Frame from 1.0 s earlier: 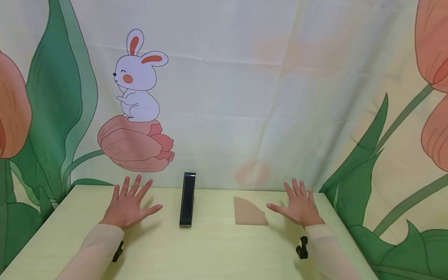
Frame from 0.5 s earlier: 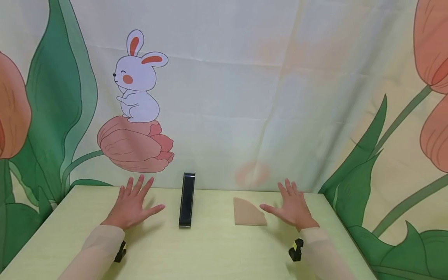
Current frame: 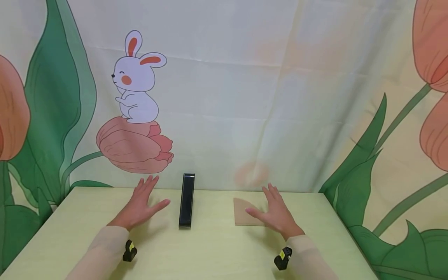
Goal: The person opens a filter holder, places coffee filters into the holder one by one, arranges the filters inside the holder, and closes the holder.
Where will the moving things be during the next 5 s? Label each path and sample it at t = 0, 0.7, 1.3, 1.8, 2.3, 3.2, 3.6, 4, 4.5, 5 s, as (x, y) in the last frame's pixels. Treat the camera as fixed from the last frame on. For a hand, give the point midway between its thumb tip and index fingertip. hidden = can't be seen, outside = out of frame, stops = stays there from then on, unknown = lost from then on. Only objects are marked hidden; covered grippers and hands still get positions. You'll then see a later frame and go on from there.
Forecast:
black filter holder with clear lid: (187, 201) (187, 201) (187, 201) (187, 201) (187, 201) (187, 200) (190, 202) (196, 206) (200, 215) (205, 225)
left hand: (166, 183) (172, 180) (182, 178) (188, 176) (191, 176) (191, 179) (193, 180) (197, 182) (198, 191) (197, 210)
right hand: (247, 191) (218, 198) (201, 201) (191, 199) (185, 199) (182, 199) (185, 201) (191, 205) (198, 212) (204, 221)

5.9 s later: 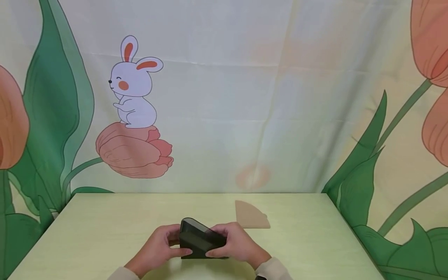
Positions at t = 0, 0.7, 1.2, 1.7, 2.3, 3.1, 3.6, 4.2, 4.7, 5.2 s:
black filter holder with clear lid: (200, 240) (193, 245) (191, 244) (191, 247) (194, 246) stops
right hand: (203, 234) (197, 237) (194, 237) (178, 221) (190, 215) (220, 213) (231, 217) (237, 221) (237, 221) (246, 198)

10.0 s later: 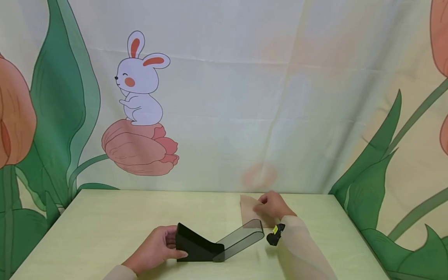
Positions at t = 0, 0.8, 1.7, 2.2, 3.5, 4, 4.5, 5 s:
brown paper coffee filter: (255, 211) (257, 208) (257, 205) (254, 201) (229, 207) (217, 218) (211, 225) (204, 232)
right hand: (247, 201) (249, 198) (250, 196) (248, 193) (227, 198) (216, 207) (209, 213) (204, 218)

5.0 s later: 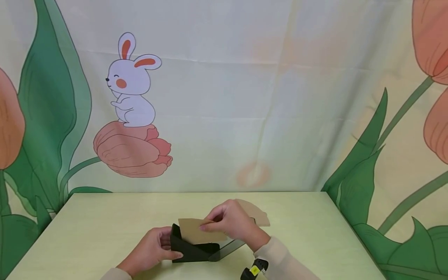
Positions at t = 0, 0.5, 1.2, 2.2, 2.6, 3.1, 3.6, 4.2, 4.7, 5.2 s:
brown paper coffee filter: (199, 232) (195, 236) (193, 241) stops
right hand: (199, 218) (195, 224) (194, 232) (192, 239) (194, 234) (194, 231) (195, 231) (208, 214) (228, 193) (238, 197)

